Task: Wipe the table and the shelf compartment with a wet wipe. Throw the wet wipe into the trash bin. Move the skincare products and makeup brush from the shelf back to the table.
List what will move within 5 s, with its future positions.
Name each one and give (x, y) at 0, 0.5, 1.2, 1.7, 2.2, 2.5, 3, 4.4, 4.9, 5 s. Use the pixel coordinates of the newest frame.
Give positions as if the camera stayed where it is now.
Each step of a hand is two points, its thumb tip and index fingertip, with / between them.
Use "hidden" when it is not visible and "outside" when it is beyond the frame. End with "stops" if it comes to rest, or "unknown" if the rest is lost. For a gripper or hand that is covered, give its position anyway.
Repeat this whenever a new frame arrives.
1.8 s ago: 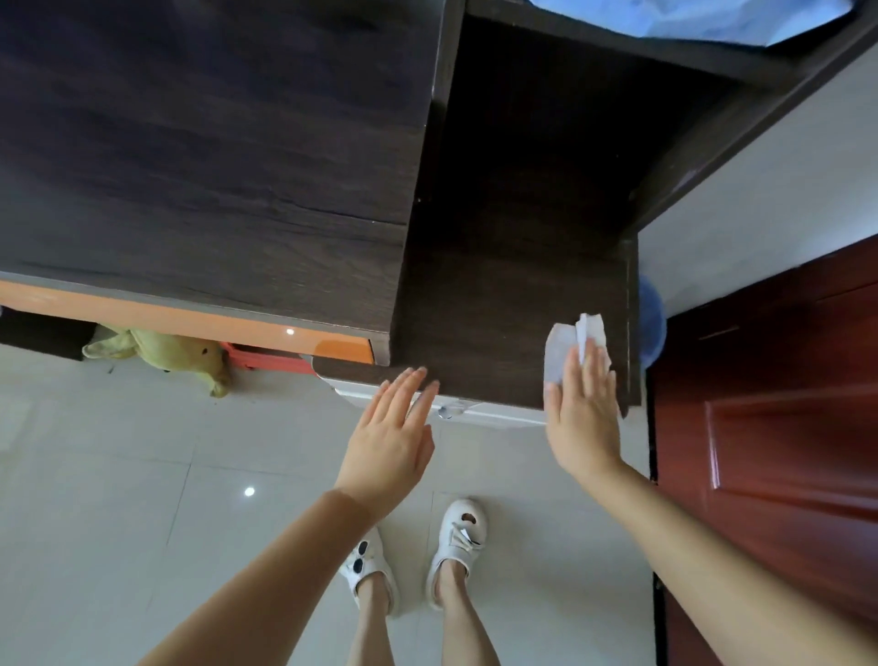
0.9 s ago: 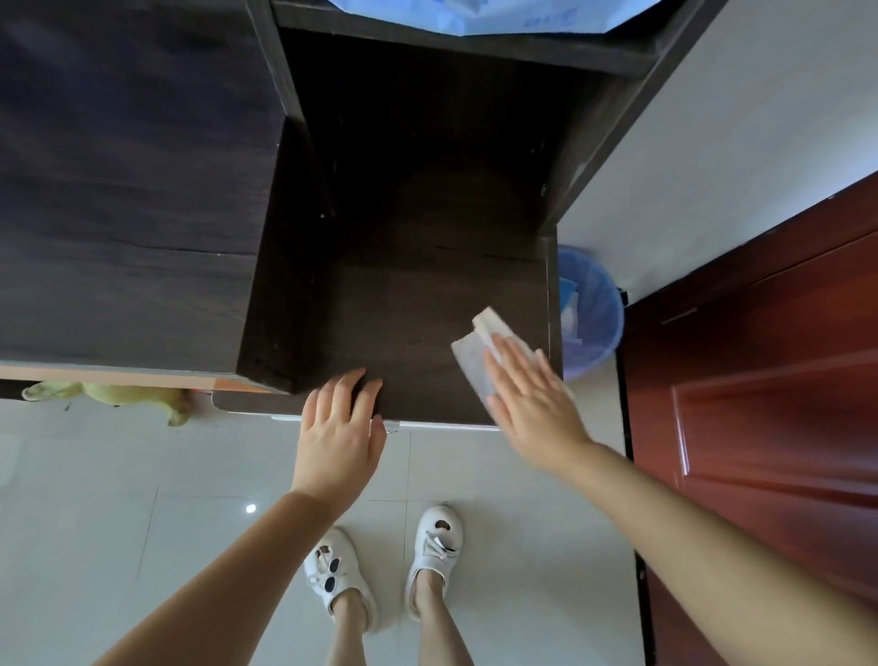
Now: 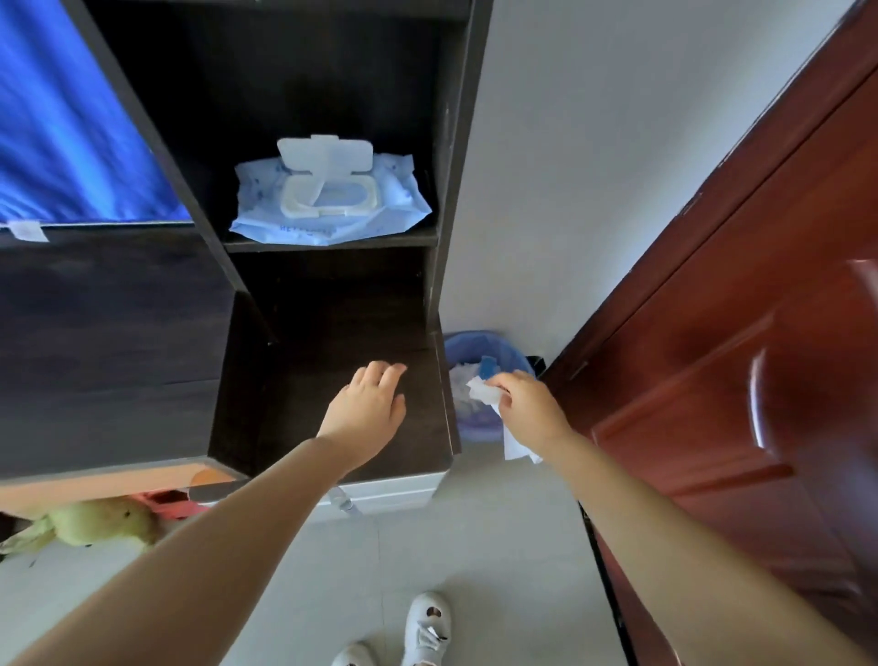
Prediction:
white wet wipe: (502, 412) (598, 347) (531, 376) (505, 388) stops
left hand: (401, 387)/(402, 356) (503, 356)/(498, 338) (488, 452)/(485, 433) (495, 418)/(495, 402) (556, 267)/(533, 260) (534, 269)/(498, 250) (370, 238)/(322, 205) outside outside outside
right hand: (504, 396)/(486, 379) (597, 329)/(579, 330) (501, 385)/(490, 382) (521, 358)/(520, 360) (592, 246)/(580, 229) (562, 250)/(539, 221) (447, 182)/(419, 144) outside outside outside

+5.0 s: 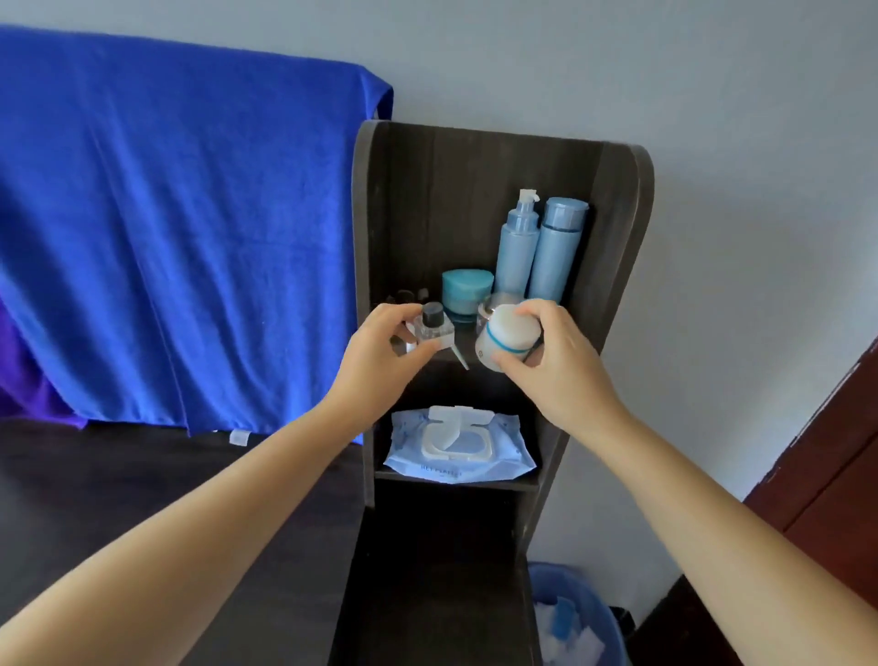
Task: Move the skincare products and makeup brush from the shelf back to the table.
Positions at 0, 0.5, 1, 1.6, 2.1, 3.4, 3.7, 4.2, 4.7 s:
small clear glass bottle with black cap: (432, 327) (247, 447) (310, 462) (318, 458) stops
white jar with teal stripe: (508, 336) (310, 477) (353, 467) (343, 460) hidden (354, 456) stops
teal cream jar: (466, 293) (466, 293) (466, 293) (466, 293) (466, 293) (388, 329) (221, 436) (287, 483) (308, 470)
glass jar with rose-gold lid: (494, 310) (494, 310) (494, 310) (494, 310) (494, 310) (493, 333) (312, 447) (327, 492) (338, 480)
left hand: (437, 339)/(429, 311) (252, 455)/(250, 439) (308, 464)/(311, 449) (300, 456)/(300, 428) (402, 336)/(405, 305) (398, 354)/(379, 285) (231, 459)/(216, 406) (281, 494)/(283, 456) (300, 479)/(305, 440)
right hand: (490, 349)/(515, 309) (289, 485)/(309, 453) (330, 465)/(351, 450) (324, 460)/(343, 428) (441, 346)/(441, 332) (467, 356)/(507, 311) (285, 471)/(317, 431) (305, 502)/(331, 484) (318, 491)/(345, 475)

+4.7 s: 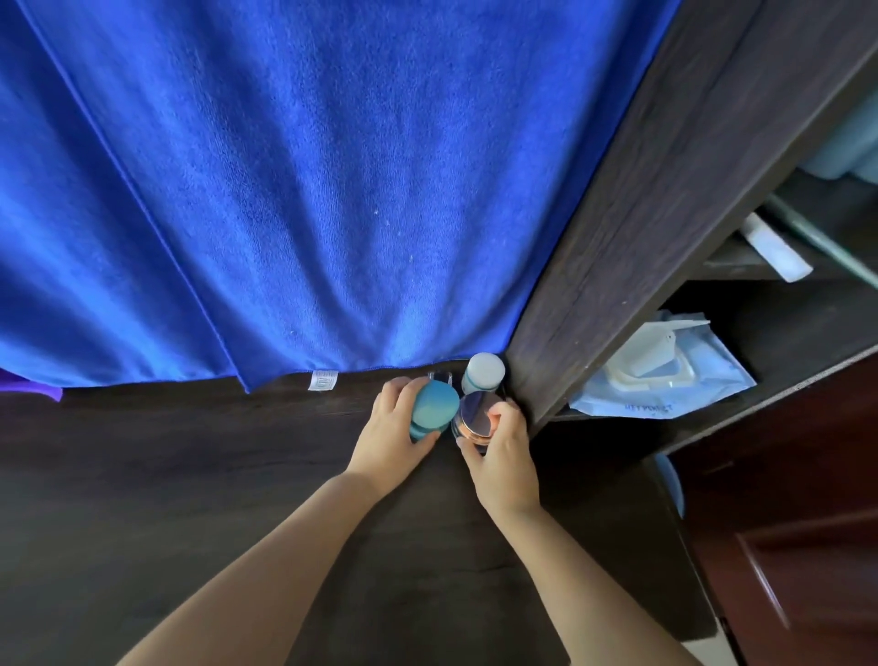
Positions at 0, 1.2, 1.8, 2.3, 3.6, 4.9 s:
white-handled makeup brush: hidden (789, 150) (670, 430) (343, 430) hidden hidden
green-handled makeup brush: (820, 239) (797, 200) (709, 380) (388, 421) hidden (401, 465)
left hand: (439, 430)/(428, 377) (759, 217)/(745, 142) (617, 458)/(621, 447) (347, 449)/(338, 449) outside outside
right hand: (460, 437)/(489, 412) (827, 218)/(817, 224) (744, 470)/(756, 472) (396, 454)/(403, 459) outside outside

